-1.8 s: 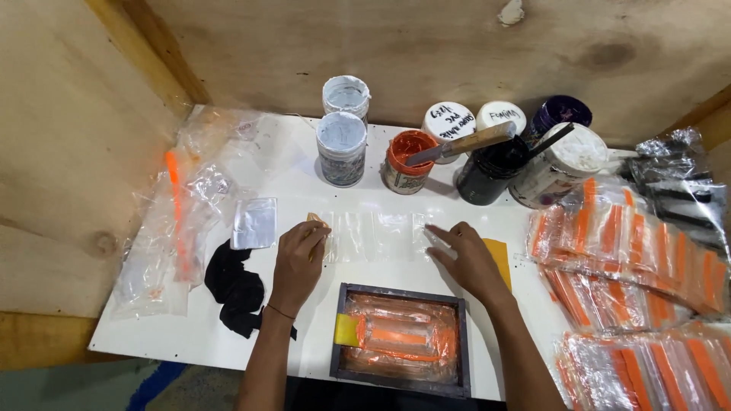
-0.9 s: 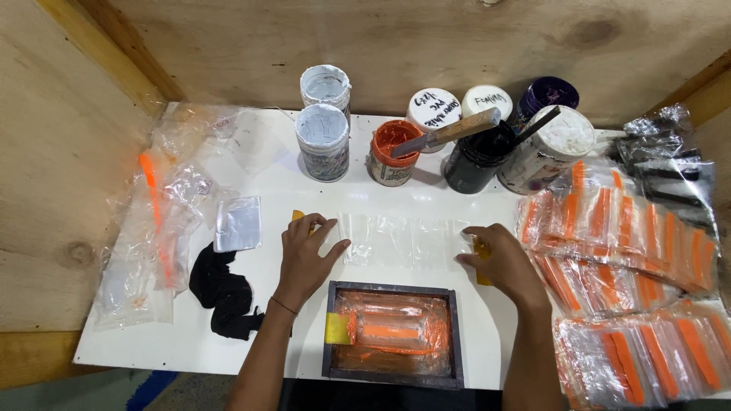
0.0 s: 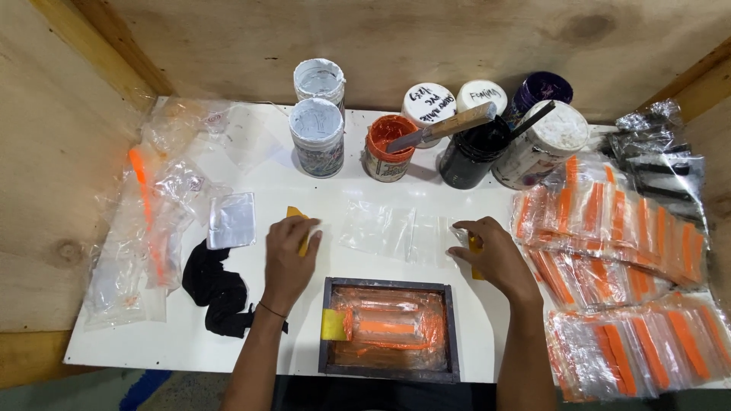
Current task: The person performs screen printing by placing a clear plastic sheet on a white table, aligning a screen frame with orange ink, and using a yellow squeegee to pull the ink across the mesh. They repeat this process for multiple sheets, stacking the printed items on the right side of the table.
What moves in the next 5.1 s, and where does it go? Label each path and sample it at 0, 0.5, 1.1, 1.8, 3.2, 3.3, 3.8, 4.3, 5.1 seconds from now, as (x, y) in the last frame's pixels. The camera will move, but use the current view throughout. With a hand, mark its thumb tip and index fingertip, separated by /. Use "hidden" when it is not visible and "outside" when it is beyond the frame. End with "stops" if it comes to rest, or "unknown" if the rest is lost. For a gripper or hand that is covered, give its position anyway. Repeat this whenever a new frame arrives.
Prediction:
clear plastic sheet: (391, 234) (383, 244) (382, 247) (367, 257) stops
dark screen printing frame: (388, 328) (388, 328) (388, 328) (388, 328) (341, 247) stops
yellow squeegee: (336, 324) (336, 324) (336, 324) (336, 324) (341, 201) stops
left hand: (317, 231)/(319, 224) (317, 243)/(326, 240) (315, 251)/(323, 239) (310, 240)/(317, 234) (298, 229)/(303, 223) (298, 230)/(303, 223) (298, 230)/(302, 223) (304, 231)/(302, 216) (307, 231)/(304, 216)
right hand: (457, 257)/(456, 228) (462, 261)/(460, 230) (460, 268)/(459, 234) (375, 294)/(371, 279) (367, 243)/(383, 234) (365, 243)/(382, 233) (367, 243)/(382, 234) (356, 200)/(354, 189) (340, 213)/(341, 207)

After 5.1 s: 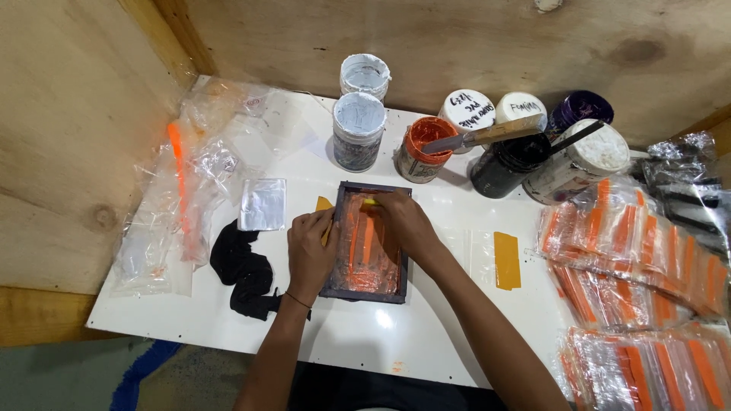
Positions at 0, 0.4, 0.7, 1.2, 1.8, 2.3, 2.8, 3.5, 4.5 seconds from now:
yellow squeegee: (372, 202) (369, 213) (368, 220) (367, 240) (365, 267) (370, 269) (373, 200) (377, 196) (371, 195)
left hand: (337, 224)/(335, 208) (337, 222)/(335, 208) (338, 222)/(335, 208) (338, 224)/(336, 209) (338, 225)/(336, 210) (339, 224)/(335, 210) (339, 225)/(335, 208) (345, 230)/(333, 213) (336, 232)/(329, 224)
right hand: (371, 210)/(372, 203) (371, 220)/(369, 218) (373, 229)/(368, 226) (373, 253)/(365, 245) (377, 277)/(367, 270) (378, 282)/(371, 270) (385, 209)/(373, 197) (446, 239)/(441, 227) (420, 256)/(421, 231)

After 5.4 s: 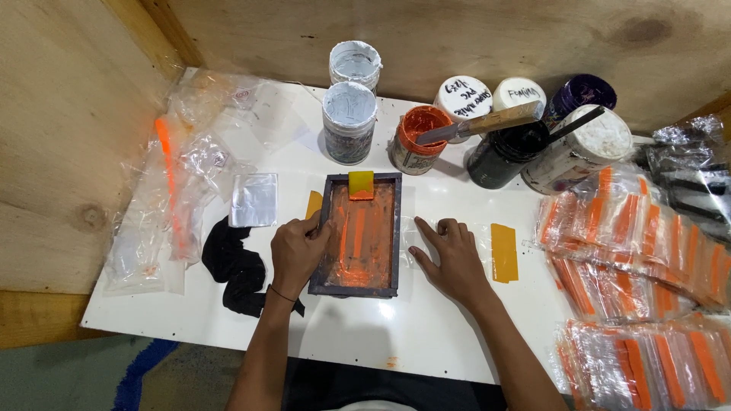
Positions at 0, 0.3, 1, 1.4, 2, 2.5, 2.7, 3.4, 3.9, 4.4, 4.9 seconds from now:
dark screen printing frame: (358, 234) (358, 234) (380, 241) (387, 240) (390, 241) (393, 242) (396, 238) (420, 227) (395, 237) stops
yellow squeegee: (361, 185) (360, 184) (382, 189) (391, 190) (395, 193) (396, 193) (399, 190) (430, 179) (398, 188) (394, 192) (394, 192)
left hand: (327, 224)/(320, 220) (326, 225)/(319, 219) (348, 230)/(339, 216) (359, 231)/(350, 216) (355, 225)/(354, 217) (350, 223)/(350, 215) (345, 224)/(348, 215) (335, 225)/(341, 216) (345, 224)/(352, 217) (349, 229)/(356, 222) (349, 229)/(356, 221)
right hand: (413, 248)/(416, 223) (414, 249)/(416, 223) (416, 242)/(426, 218) (420, 242)/(432, 224) (420, 242)/(431, 226) (425, 239)/(435, 224) (427, 238)/(437, 223) (457, 230)/(467, 216) (427, 238)/(436, 222) (424, 238)/(432, 226) (423, 237)/(431, 225)

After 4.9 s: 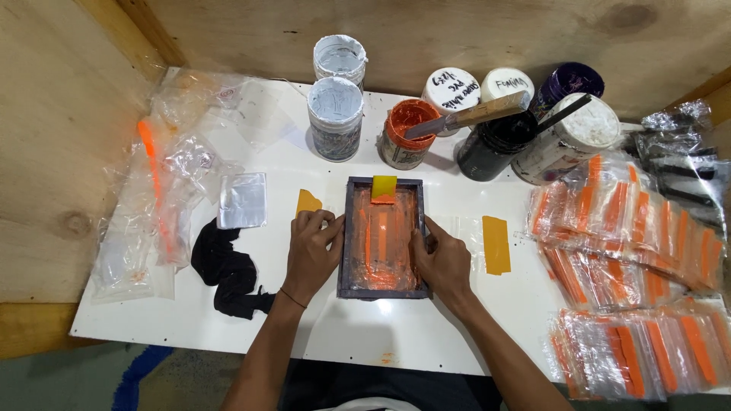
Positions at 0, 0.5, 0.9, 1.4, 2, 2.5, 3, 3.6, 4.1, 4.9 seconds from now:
yellow squeegee: (384, 188) (382, 188) (382, 189) (381, 190) (381, 188) (381, 189) (381, 189) (379, 191) (378, 205) (378, 236)
right hand: (415, 233)/(423, 220) (413, 233)/(422, 220) (413, 233)/(422, 220) (411, 235)/(421, 222) (409, 234)/(422, 221) (426, 221)/(434, 216) (409, 190)/(405, 179) (384, 191)/(383, 182) (385, 211)/(379, 206) (386, 248)/(376, 238)

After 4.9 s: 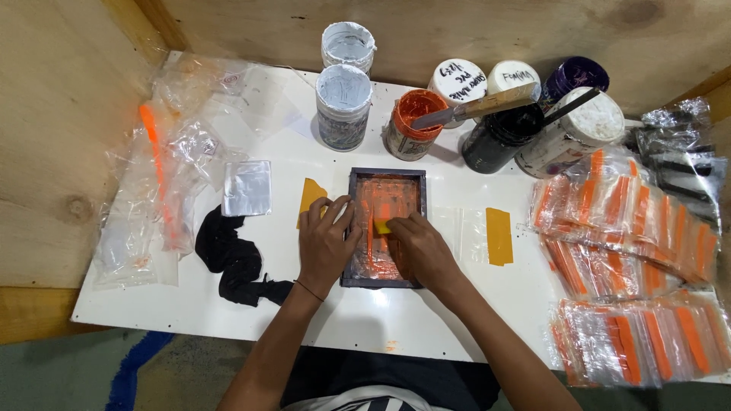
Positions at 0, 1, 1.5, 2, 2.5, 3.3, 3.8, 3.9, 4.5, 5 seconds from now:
dark screen printing frame: (385, 227) (385, 227) (385, 227) (388, 229) (387, 227) (388, 225) (390, 224) (389, 224) (421, 217) (434, 224)
yellow squeegee: (385, 227) (393, 236) (391, 182) (393, 182) (394, 180) (394, 179) (396, 178) (397, 178) (432, 170) (445, 178)
left hand: (355, 220)/(354, 205) (356, 220)/(355, 207) (356, 222)/(356, 207) (337, 215)/(344, 206) stops
right hand: (393, 239)/(383, 229) (402, 248)/(392, 233) (398, 184)/(400, 165) (417, 211)/(425, 190) (420, 210)/(424, 190) (420, 209)/(425, 189) (421, 210)/(425, 190) (420, 210)/(425, 189) (451, 205)/(458, 184) (468, 210)/(473, 191)

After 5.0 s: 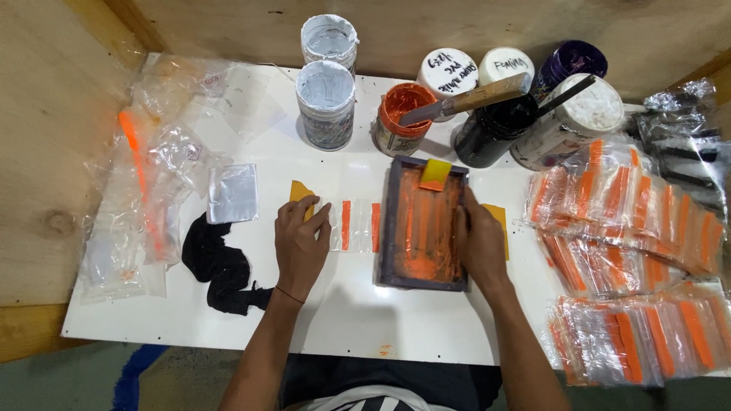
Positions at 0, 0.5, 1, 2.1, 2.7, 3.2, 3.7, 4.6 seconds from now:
dark screen printing frame: (425, 224) (411, 229) stops
yellow squeegee: (435, 175) (414, 180) (414, 181) (413, 182) (413, 182) (411, 181) (415, 188) (402, 193)
left hand: (325, 218)/(328, 205) (325, 219)/(328, 206) (326, 218)/(328, 205) (326, 218)/(328, 205) (325, 218)/(328, 206) (380, 249)/(375, 210) (412, 293)/(399, 251) (398, 289)/(410, 288)
right hand: (459, 208)/(465, 187) (442, 210)/(447, 190) (441, 212)/(447, 191) (469, 218)/(473, 205) (482, 210)/(482, 200) (414, 180)/(414, 161) (408, 194)/(410, 189) (405, 205)/(395, 192)

